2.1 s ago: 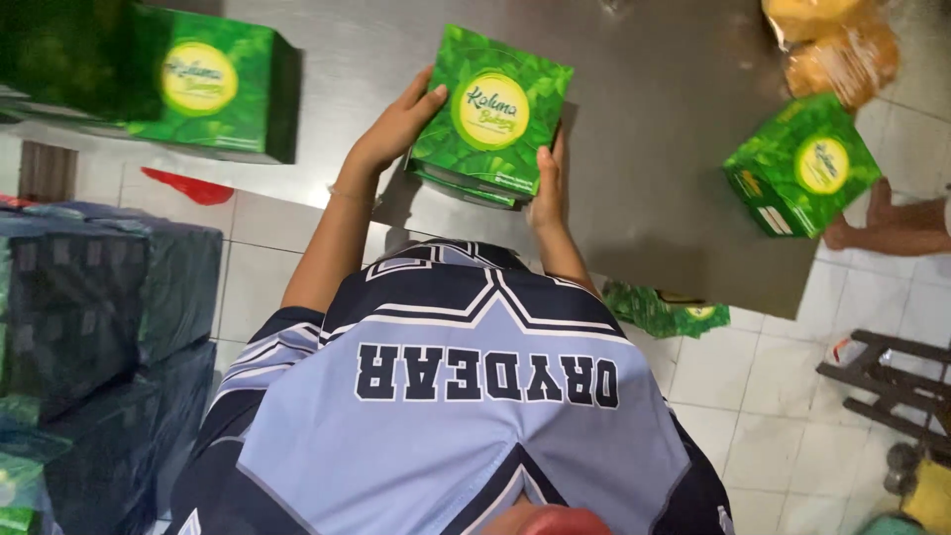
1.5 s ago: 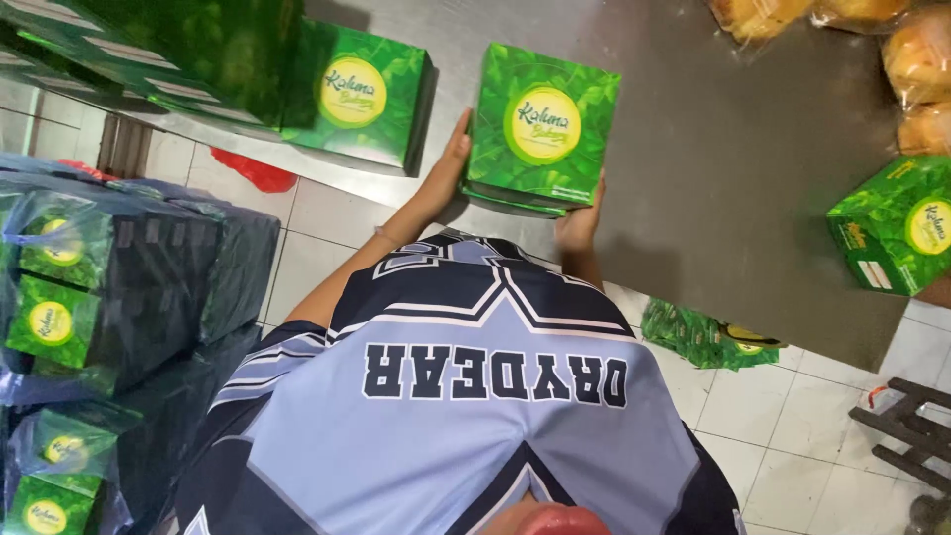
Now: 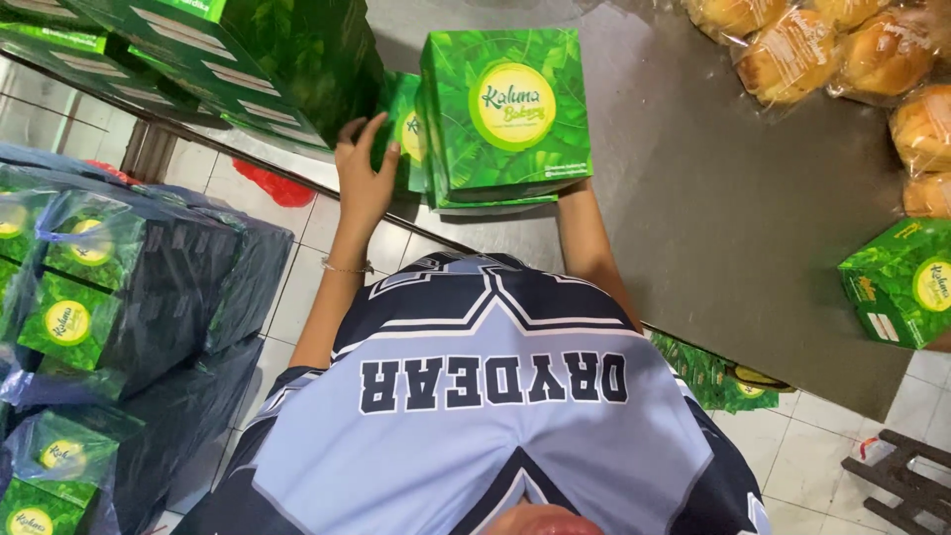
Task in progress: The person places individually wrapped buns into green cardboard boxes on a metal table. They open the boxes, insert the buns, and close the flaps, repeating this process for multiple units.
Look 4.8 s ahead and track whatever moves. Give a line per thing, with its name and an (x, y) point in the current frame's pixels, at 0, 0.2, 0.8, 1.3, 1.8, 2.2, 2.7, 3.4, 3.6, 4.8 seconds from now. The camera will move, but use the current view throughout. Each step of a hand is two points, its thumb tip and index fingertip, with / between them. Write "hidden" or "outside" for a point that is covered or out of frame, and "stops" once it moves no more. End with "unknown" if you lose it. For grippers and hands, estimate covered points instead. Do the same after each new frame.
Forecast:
stack of green bakery boxes: (505, 119) (515, 121) (474, 155) (465, 132) (432, 137) (409, 126) (375, 51) stops
green bakery box: (407, 134) (415, 140) (466, 242) (450, 226) (426, 230) (415, 226) (507, 92) stops
green bakery box: (906, 282) (906, 282) (906, 282) (906, 282) (906, 282) (906, 282) (906, 282) (781, 223) (780, 176) (741, 138)
left hand: (396, 147)/(384, 117) (408, 162)/(377, 123) (395, 192)/(393, 172) (378, 209)/(380, 206) (355, 205)/(370, 207) (335, 195)/(355, 201) (353, 203)/(358, 202) (701, 263)/(743, 235) (713, 213)/(763, 200) (710, 178)/(728, 117)
right hand: (537, 124)/(514, 111) (540, 134)/(519, 120) (527, 157)/(513, 142) (537, 141)/(511, 130) (507, 160)/(501, 145) (517, 180)/(510, 162) (747, 179)/(767, 158) (770, 247)/(834, 237) (755, 203)/(819, 185) (718, 176)/(717, 159)

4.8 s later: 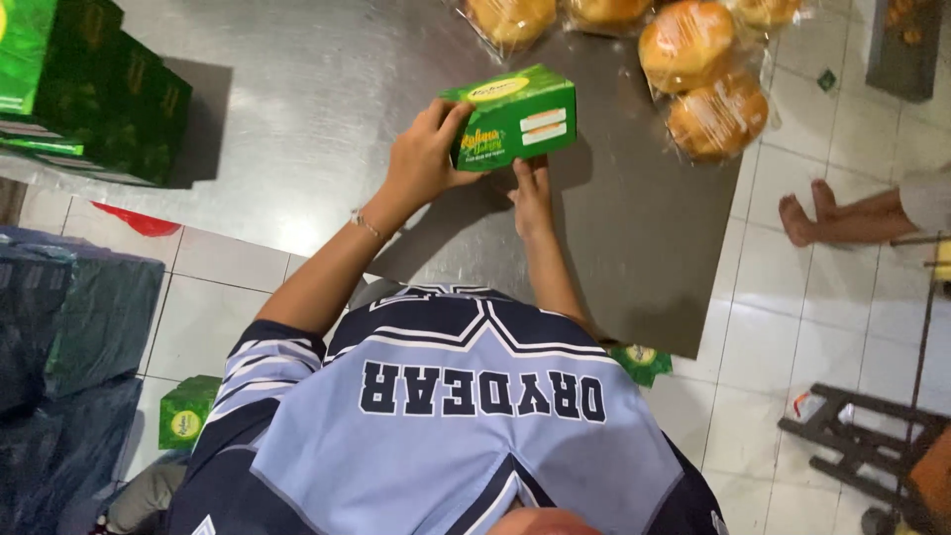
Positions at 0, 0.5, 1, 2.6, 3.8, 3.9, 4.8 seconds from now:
green bakery box: (508, 119) (326, 123) (291, 143) (442, 123) (452, 168) (454, 166) (455, 189)
plastic-wrapped bun: (510, 15) (510, 15) (510, 15) (439, 150) hidden hidden hidden
left hand: (483, 167)/(469, 104) (283, 126)/(215, 78) (248, 133)/(169, 93) (421, 60)/(407, 45) (428, 157)/(395, 129) (431, 160)/(395, 128) (423, 181)/(405, 159)
right hand: (520, 157)/(530, 137) (498, 105)/(504, 97) (486, 73)/(490, 76) (441, 173)/(458, 138) (486, 161)/(506, 133) (490, 160)/(511, 130) (659, 328)/(677, 329)

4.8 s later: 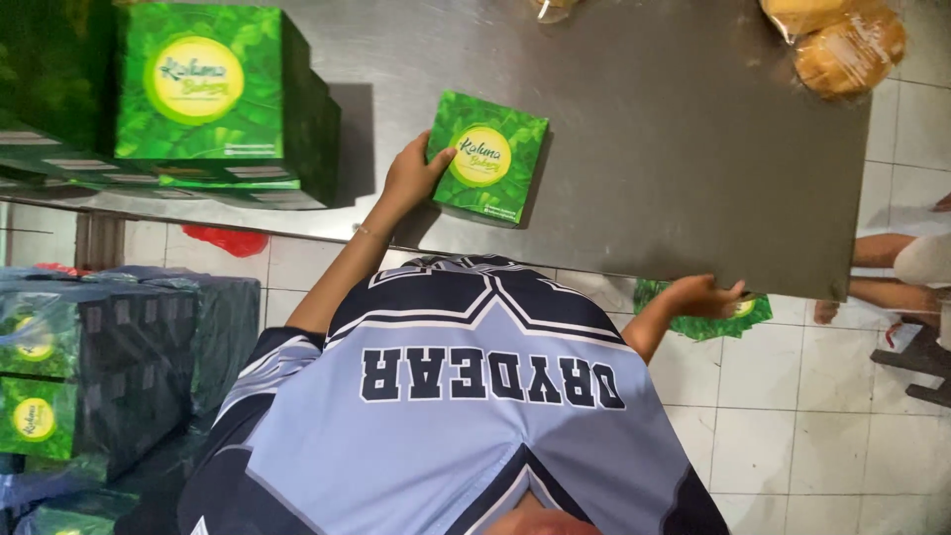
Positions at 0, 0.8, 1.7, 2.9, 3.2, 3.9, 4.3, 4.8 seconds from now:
green bakery box: (487, 158) (336, 74) (170, 71) (168, 16) stops
plastic-wrapped bun: (848, 52) (848, 52) (848, 52) (848, 52) (848, 52) outside outside outside
plastic-wrapped bun: (810, 12) (810, 12) (810, 12) (810, 12) (810, 12) (810, 12) outside (479, 42)
left hand: (454, 152)/(433, 132) (273, 130)/(177, 35) (138, 99)/(121, 72) (474, 95)/(478, 74) (476, 97)/(476, 76) (477, 108)/(472, 86) (481, 106)/(475, 87) (509, 94)/(486, 54)
right hand: (724, 276)/(745, 275) (416, 139)/(443, 58) (351, 166)/(344, 122) (688, 147)/(696, 127) (749, 90)/(763, 71) outside outside (638, 15)/(628, 22)

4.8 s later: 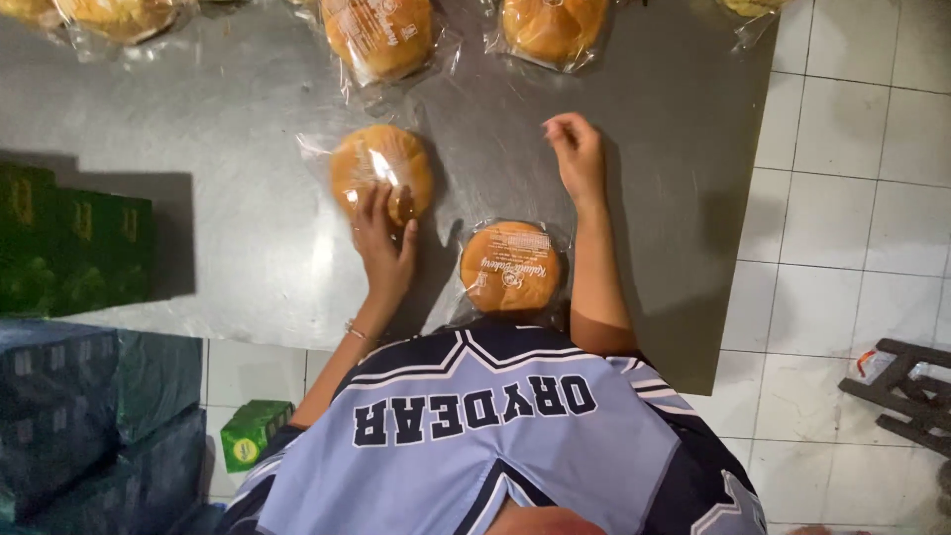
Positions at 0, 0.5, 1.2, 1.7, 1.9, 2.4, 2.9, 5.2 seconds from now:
plastic-wrapped bun: (510, 267) (455, 259) (318, 128) stops
plastic-wrapped bun: (380, 174) (331, 167) (224, 63) stops
plastic-wrapped bun: (553, 25) (553, 25) (451, 39) (421, 90) stops
plastic-wrapped bun: (755, 6) (755, 6) (755, 6) outside outside (514, 52) stops
left hand: (415, 222)/(386, 188) (346, 215)/(313, 174) (258, 163)/(235, 135) (245, 154)/(235, 132) (241, 143)/(235, 122) (232, 164)/(232, 152) (237, 167)/(236, 153) (897, 155)/(915, 82)
right hand: (545, 136)/(540, 138) (452, 247)/(457, 227) outside unknown

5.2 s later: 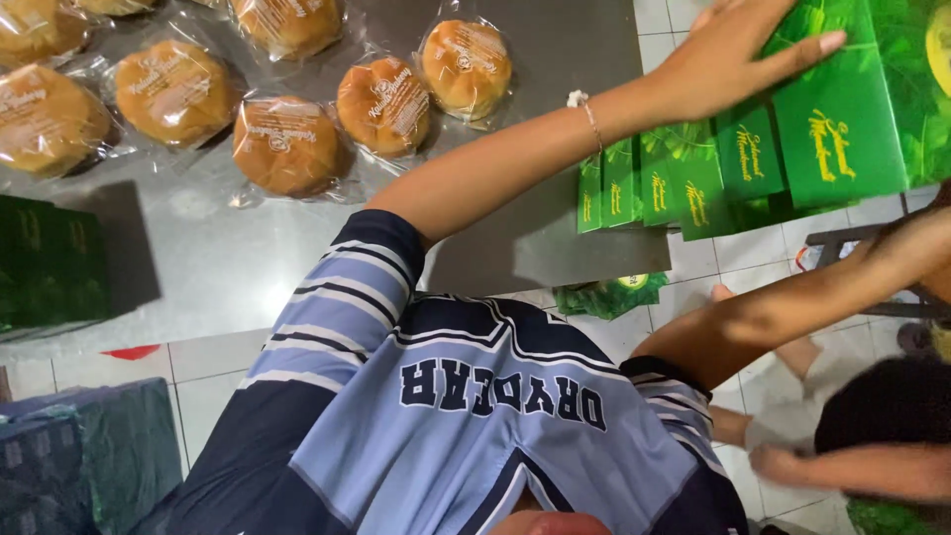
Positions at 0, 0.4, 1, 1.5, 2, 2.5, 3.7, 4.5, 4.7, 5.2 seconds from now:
plastic-wrapped bun: (287, 144) (287, 144) (287, 144) (287, 144) (287, 144) (131, 129) (64, 223) (244, 207) (241, 213) (241, 257)
green bakery box: (869, 97) (743, 152) (432, 69) (376, 180) (425, 172) (368, 183) (287, 162) (237, 173) (237, 180) (259, 218)
left hand: (823, 46)/outside (668, 79)/(708, 5) (470, 186)/(447, 112) (406, 232)/(411, 189) (248, 182)/(226, 169) (123, 113)/(118, 104) (143, 213)/(143, 229) (346, 207)/(340, 192) (326, 215)/(321, 195) (208, 182)/(220, 171)

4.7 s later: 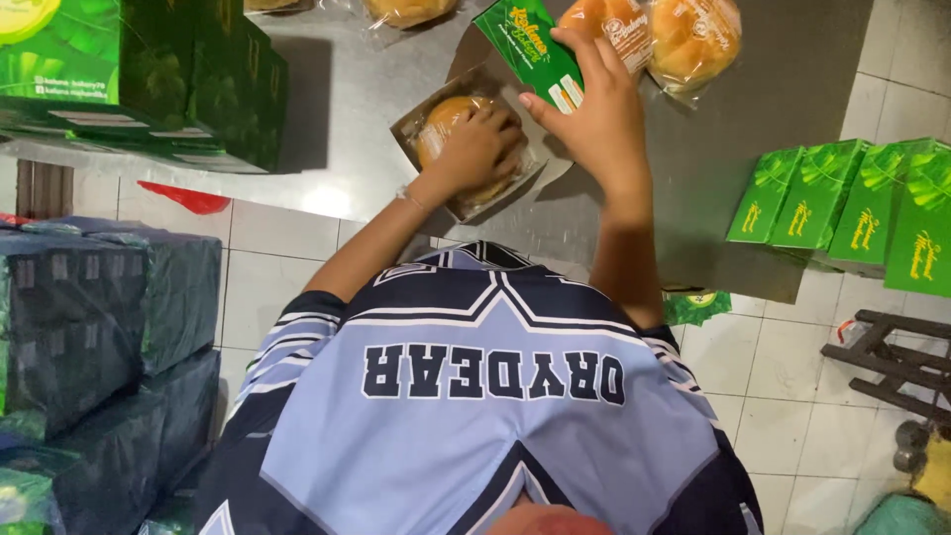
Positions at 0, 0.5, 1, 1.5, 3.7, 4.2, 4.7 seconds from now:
plastic-wrapped bun: (464, 146) (452, 192) hidden hidden hidden hidden hidden
green bakery box: (493, 116) (483, 158) (524, 175) (539, 165) hidden hidden hidden
green bakery box: hidden hidden hidden hidden (933, 265) outside (891, 328)
left hand: (517, 164)/(518, 142) (411, 93)/(423, 83) (493, 132)/(486, 99) (502, 139)/(510, 111) (479, 108)/(473, 79) (895, 162)/(864, 171) (791, 189)/(787, 141)
right hand: (524, 105)/(555, 40) (469, 203)/(495, 134) (533, 223)/(567, 190) (516, 235)/(524, 203) (875, 474)/(904, 449) outside (935, 450)/outside

